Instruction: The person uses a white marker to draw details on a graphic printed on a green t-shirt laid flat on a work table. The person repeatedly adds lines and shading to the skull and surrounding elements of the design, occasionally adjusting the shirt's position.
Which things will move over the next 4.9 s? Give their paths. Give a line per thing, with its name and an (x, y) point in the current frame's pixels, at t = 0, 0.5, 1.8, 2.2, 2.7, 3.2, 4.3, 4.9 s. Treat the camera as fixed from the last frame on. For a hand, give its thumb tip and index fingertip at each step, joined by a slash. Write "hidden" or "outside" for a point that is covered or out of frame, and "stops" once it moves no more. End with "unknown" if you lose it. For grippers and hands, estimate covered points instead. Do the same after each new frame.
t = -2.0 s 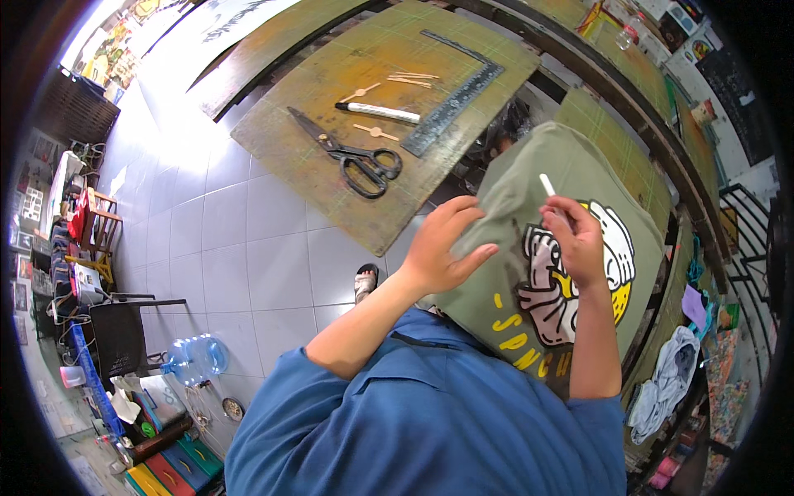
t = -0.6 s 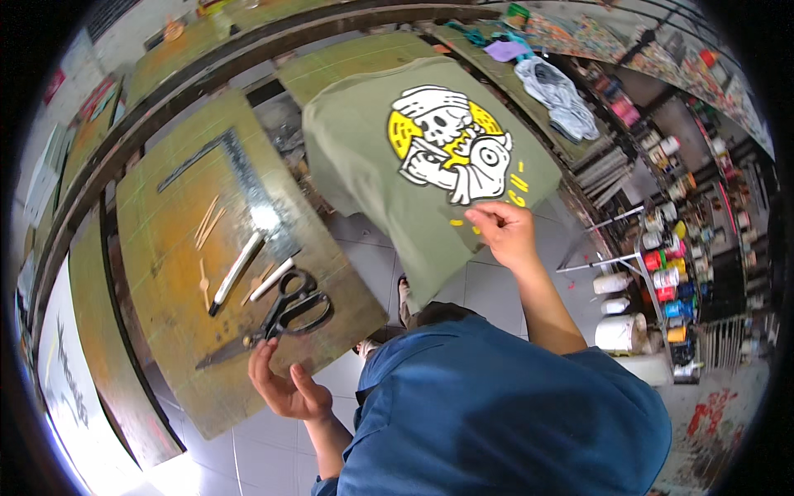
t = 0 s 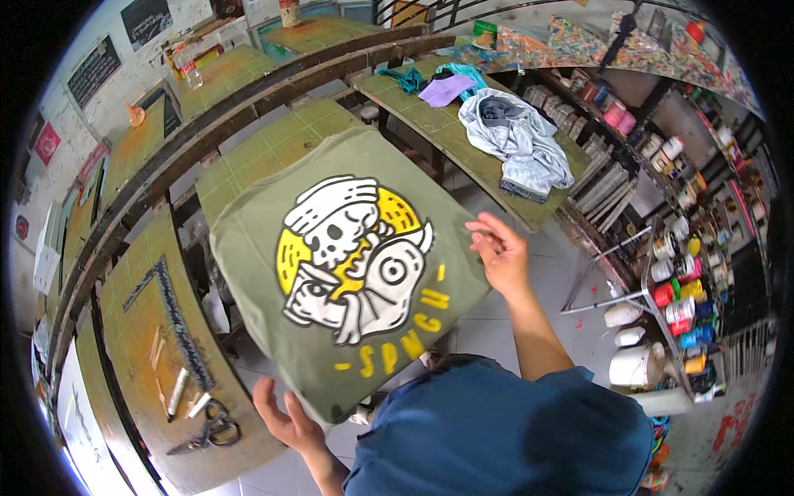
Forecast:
small purple cloth: (445, 89) (445, 89) (378, 109) (312, 224) (303, 219) (304, 228) (301, 207) (307, 223)
left hand: (286, 393)/(266, 380) (286, 363)/(267, 367) (266, 384)/(264, 378) (276, 364)/(270, 372) (279, 362)/(270, 371) stops
right hand: (478, 231)/(476, 216) (453, 115)/(447, 98) (360, 87)/(348, 83) (306, 226)/(304, 223) (299, 222)/(304, 220) (302, 227)/(305, 225) (297, 206)/(289, 207) (307, 231)/(304, 231)

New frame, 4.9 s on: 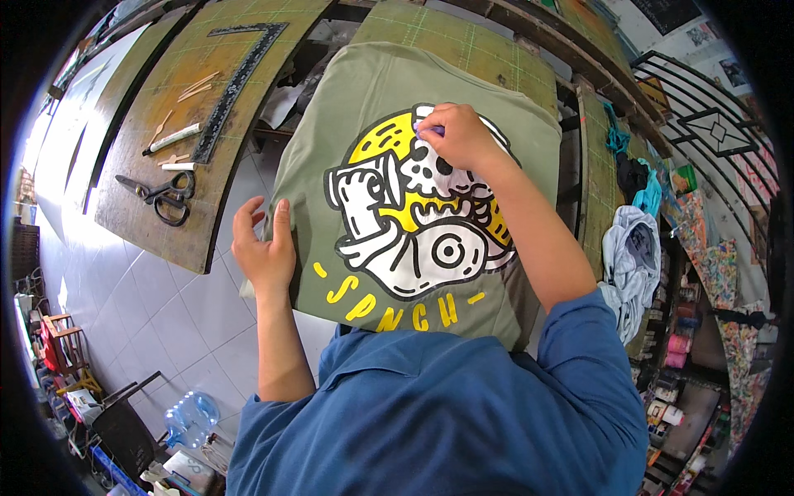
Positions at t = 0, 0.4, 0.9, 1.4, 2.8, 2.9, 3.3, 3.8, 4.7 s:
short white marker: (179, 166) (179, 166) (179, 166) (179, 166) (179, 166) (179, 166) (179, 166) (179, 166) (337, 288)
small purple cloth: (432, 129) (427, 130) (428, 129) (414, 120) (631, 220) stops
left hand: (283, 203)/(261, 201) (286, 204)/(261, 201) (284, 204)/(261, 201) (284, 203)/(260, 200) (317, 200)/(284, 188) (315, 203)/(284, 190) (270, 214)/(243, 188) (211, 168)/(166, 131) (331, 331)/(321, 199)
right hand: (423, 134)/(421, 132) (423, 133)/(422, 135) (422, 130)/(421, 133) (417, 122)/(414, 123) (599, 269)/(599, 262) (580, 279)/(583, 270) (533, 305)/(538, 297) (521, 302)/(531, 301) (386, 307)/(413, 289)

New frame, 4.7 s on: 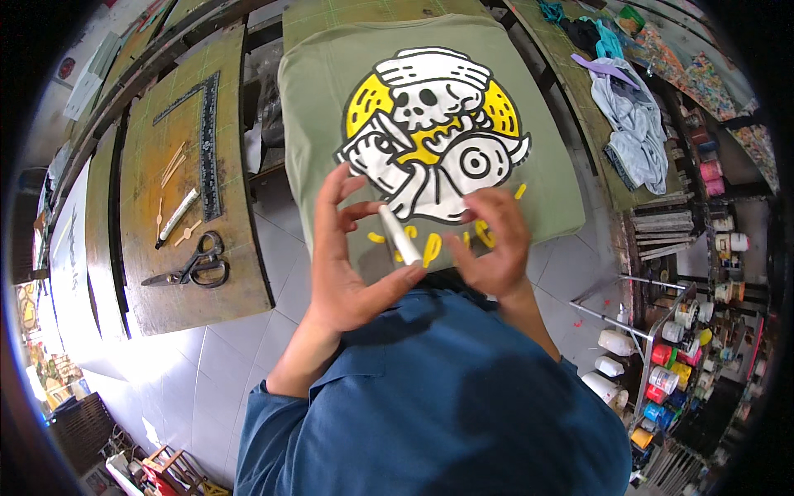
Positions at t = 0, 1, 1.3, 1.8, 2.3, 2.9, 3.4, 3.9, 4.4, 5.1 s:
short white marker: (399, 236) (572, 168) (571, 166) (572, 168) (570, 170) (522, 57) (494, 59) (495, 57) (493, 57) (502, 56)
left hand: (415, 273)/(345, 166) (323, 201)/(269, 205) (320, 201)/(270, 204) (317, 203)/(272, 207) (313, 192)/(280, 187) unknown
right hand: (449, 235)/(464, 200) (561, 161)/(565, 152) (559, 160)/(564, 151) (561, 161)/(564, 152) (559, 162)/(562, 154) (513, 56)/(510, 53) (483, 61)/(482, 58) (484, 59)/(483, 57) (482, 61)/(482, 58) (491, 57)/(488, 53)

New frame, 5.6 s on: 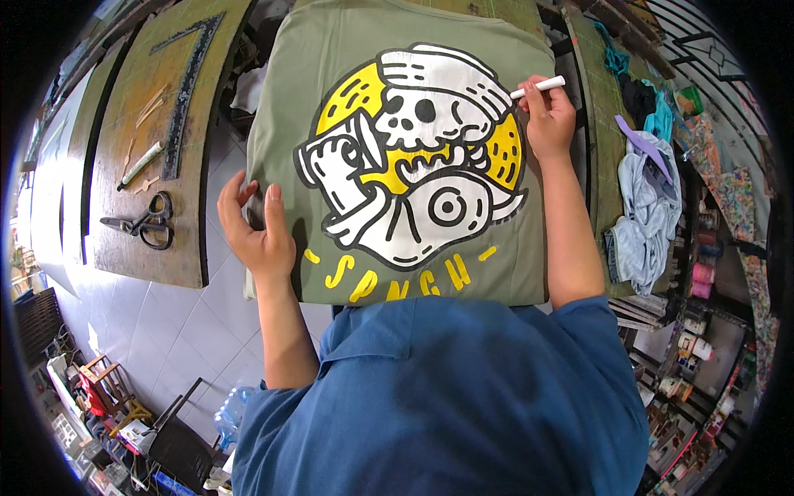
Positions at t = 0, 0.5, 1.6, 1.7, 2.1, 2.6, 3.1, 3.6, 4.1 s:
short white marker: (537, 87) (537, 86) (532, 87) (527, 87) (526, 88) (536, 88) (525, 60) (409, 35) (414, 30)
left hand: (275, 187)/(244, 174) (274, 186)/(244, 171) (270, 185)/(244, 172) (270, 186)/(244, 172) (270, 186)/(244, 172) (271, 187)/(244, 173) (281, 186)/(250, 172) (292, 189)/(253, 172) (294, 188)/(255, 172)
right hand: (526, 84)/(525, 79) (524, 84)/(524, 79) (515, 87)/(514, 83) (515, 87)/(514, 83) (512, 87)/(511, 84) (522, 86)/(523, 82) (508, 59)/(506, 56) (403, 42)/(402, 38) (402, 41)/(405, 39)

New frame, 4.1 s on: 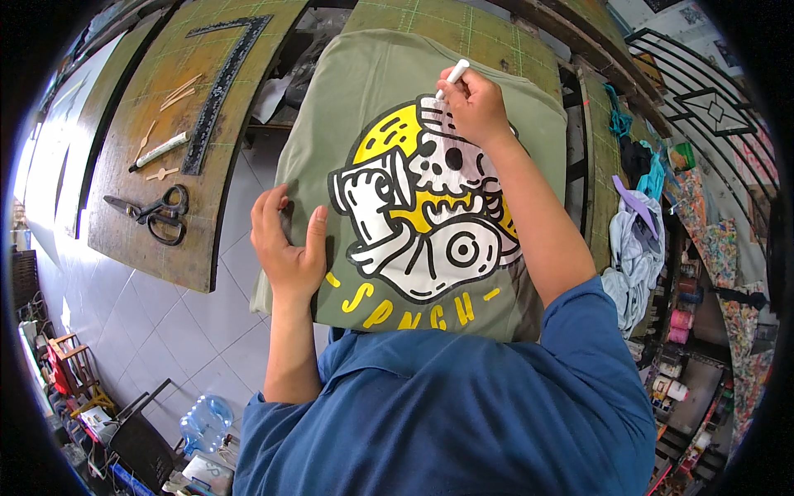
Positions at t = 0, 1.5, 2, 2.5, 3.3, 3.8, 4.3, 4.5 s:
short white marker: (452, 78) (558, 276) stops
left hand: (322, 211)/(287, 187) (310, 197)/(279, 182) (307, 186)/(274, 172) (296, 183)/(267, 172) (304, 187)/(273, 175) stops
right hand: (440, 87)/(442, 85) (556, 275)/(555, 267) stops

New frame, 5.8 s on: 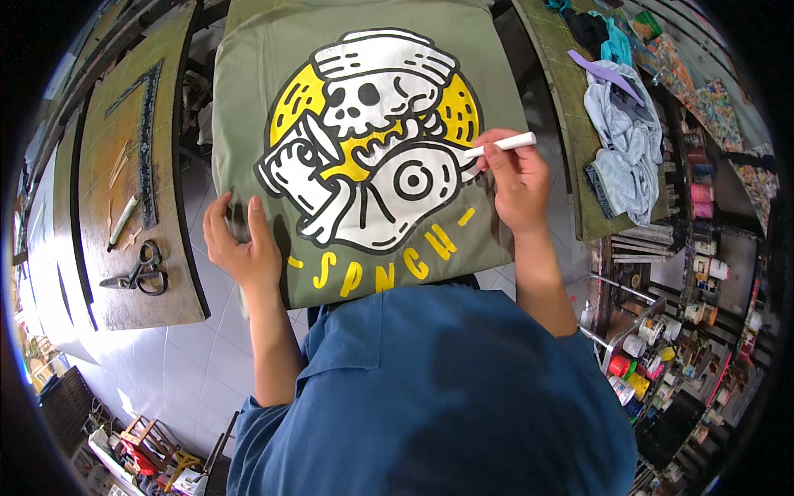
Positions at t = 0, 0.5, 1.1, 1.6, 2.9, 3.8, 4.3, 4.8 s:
short white marker: (501, 145) (477, 135) (520, 145) (383, 160) (465, 124) (340, 25) stops
left hand: (254, 199)/(229, 195) (268, 197)/(239, 189) (275, 199)/(243, 187) (275, 200)/(243, 187) (281, 200)/(245, 188) stops
right hand: (490, 144)/(485, 139) (459, 141)/(461, 138) (507, 139)/(504, 131) (370, 171)/(366, 165) (452, 123)/(448, 117) (333, 34)/(334, 32) stops

